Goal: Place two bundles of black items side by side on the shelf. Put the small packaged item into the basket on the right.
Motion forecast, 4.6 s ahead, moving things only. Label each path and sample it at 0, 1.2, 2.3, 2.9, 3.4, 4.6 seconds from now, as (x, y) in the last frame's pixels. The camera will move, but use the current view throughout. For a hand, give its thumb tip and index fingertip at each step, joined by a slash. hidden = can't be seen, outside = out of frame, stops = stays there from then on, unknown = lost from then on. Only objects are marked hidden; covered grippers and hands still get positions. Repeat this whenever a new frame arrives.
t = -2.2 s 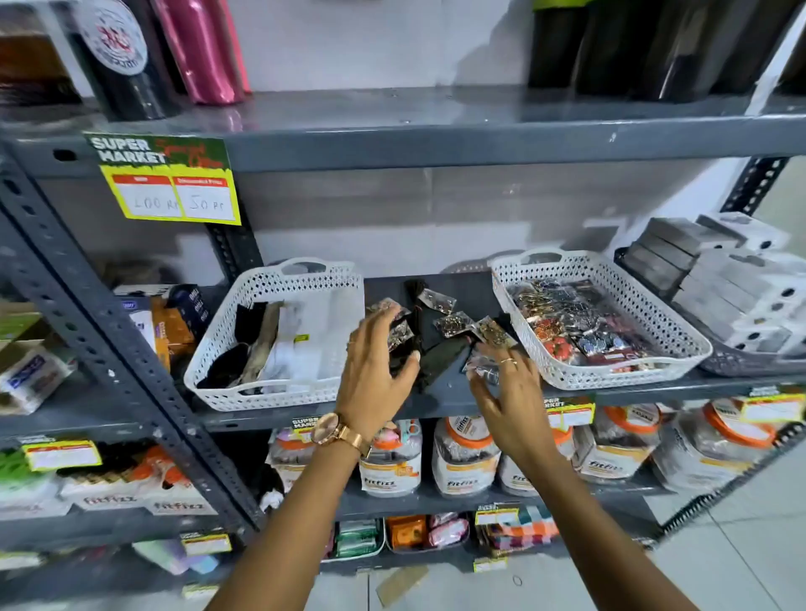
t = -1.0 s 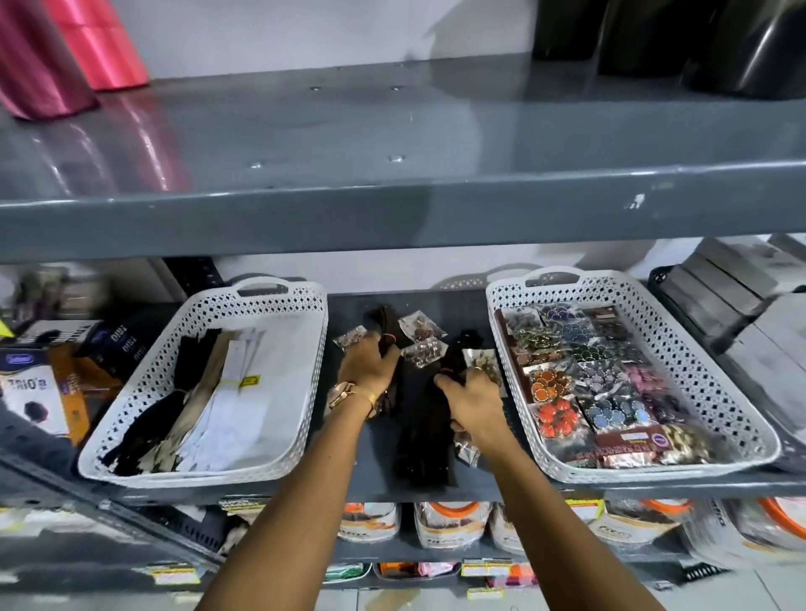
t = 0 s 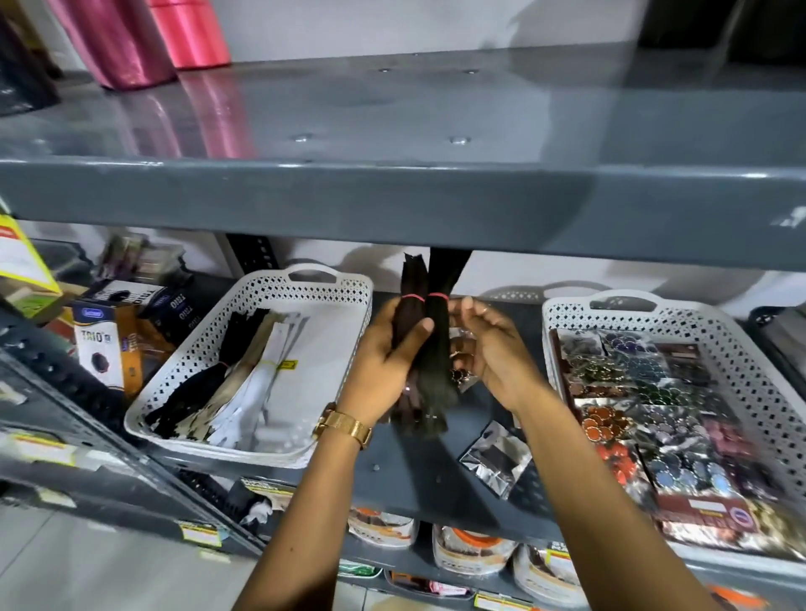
dark brown-black zipper bundle: (407, 343) (392, 373) (369, 376) stops
black zipper bundle: (437, 343) (416, 391) (430, 343) (413, 382) stops
packet of bright blue buttons: hidden (464, 431) (464, 431) (464, 431) (464, 431) (449, 422)
packet of olive-gold buttons: (535, 399) (535, 399) (535, 399) (531, 416) (526, 434) (523, 441)
left hand: (431, 323)/(427, 312) (397, 380)/(380, 369) (457, 399)/(439, 343) (516, 429)/(536, 358) (528, 464)/(541, 408) (458, 427)/(448, 403)
right hand: (459, 306)/(441, 308) (453, 390)/(455, 343) (471, 378)/(487, 345) (525, 441)/(518, 418) (548, 465)/(521, 424) (524, 377)/(530, 354)

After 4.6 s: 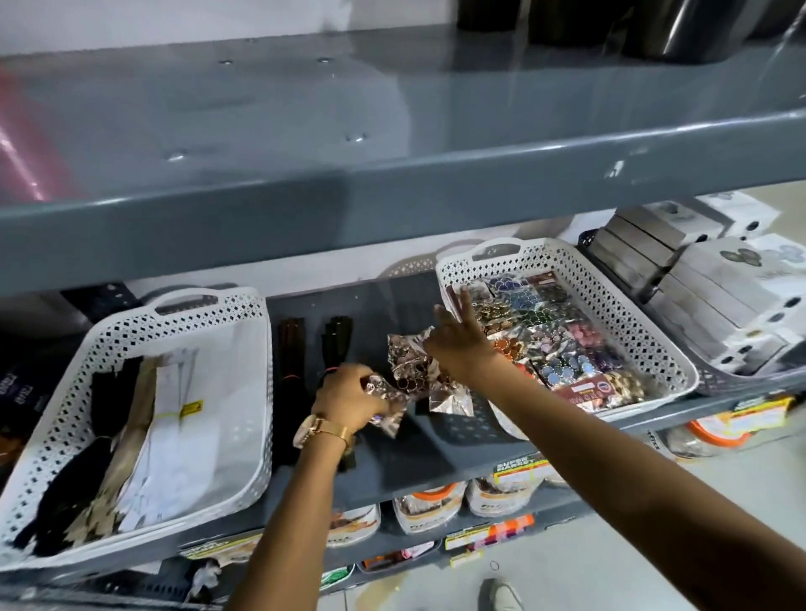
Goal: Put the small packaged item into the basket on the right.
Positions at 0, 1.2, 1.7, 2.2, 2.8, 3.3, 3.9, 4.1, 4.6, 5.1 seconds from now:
packet of bright blue buttons: (385, 403) (525, 398) stops
packet of olive-gold buttons: (450, 394) (597, 369) stops
packet of pale pink buttons: (405, 350) (405, 350) (405, 350) (405, 350) (405, 350) (405, 350) (405, 350) (405, 350) (408, 352) (381, 358)
packet of brown buttons: hidden hidden (454, 338) (454, 338) (454, 338) (454, 338) (451, 342) (450, 343) (448, 347) (418, 351)
packet of dark gold-rimmed buttons: hidden (446, 345) (400, 385) (469, 291) (527, 343) (511, 343) (512, 336) (510, 346) (507, 352) (507, 352)
packet of grey-blue buttons: (435, 417) (435, 417) (427, 415) (537, 274) (552, 338) (542, 341) (541, 343) (537, 345) (547, 343) (547, 343)
left hand: (394, 404)/(378, 386) (473, 320)/(453, 327) (396, 373)/(390, 368) (473, 295)/(473, 282) (533, 341)/(522, 343) (514, 346)/(507, 322) (511, 351)/(518, 337) (502, 369)/(509, 349) (419, 348)/(392, 345) (379, 361)/(369, 350)
right hand: (436, 340)/(435, 318) (548, 323)/(555, 309) (444, 380)/(431, 370) (532, 289)/(533, 279) (589, 329)/(564, 333) (551, 336)/(539, 319) (563, 334)/(546, 318) (563, 332)/(546, 316) (449, 324)/(436, 318) (417, 358)/(416, 333)

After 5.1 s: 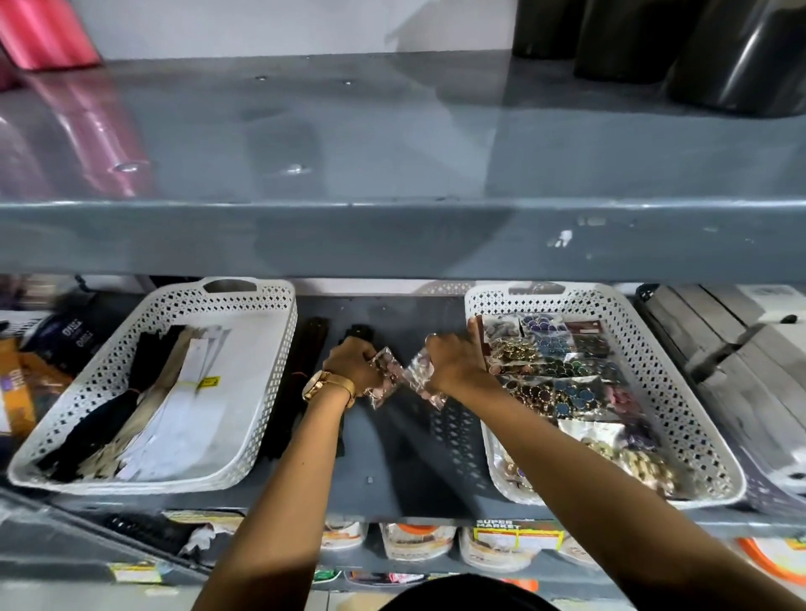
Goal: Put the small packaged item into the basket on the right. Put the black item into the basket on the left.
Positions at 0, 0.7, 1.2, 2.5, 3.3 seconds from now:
dark brown-black zipper bundle: (296, 380) (296, 380) (296, 380) (301, 330) (223, 373)
black zipper bundle: (353, 340) (353, 340) (353, 340) (203, 383) (153, 386)
packet of pale pink buttons: (384, 375) (533, 349) (530, 355) (488, 363) (488, 363)
packet of brown buttons: (423, 377) (573, 353) (568, 357) (517, 367) (517, 367)
left hand: (385, 378)/(379, 364) (511, 352)/(524, 330) (508, 356)/(513, 317) (290, 360)/(294, 322) (219, 400)/(223, 390)
right hand: (423, 384)/(429, 357) (563, 345)/(557, 338) (551, 336)/(558, 328) (333, 356)/(340, 351) (224, 405)/(234, 383)

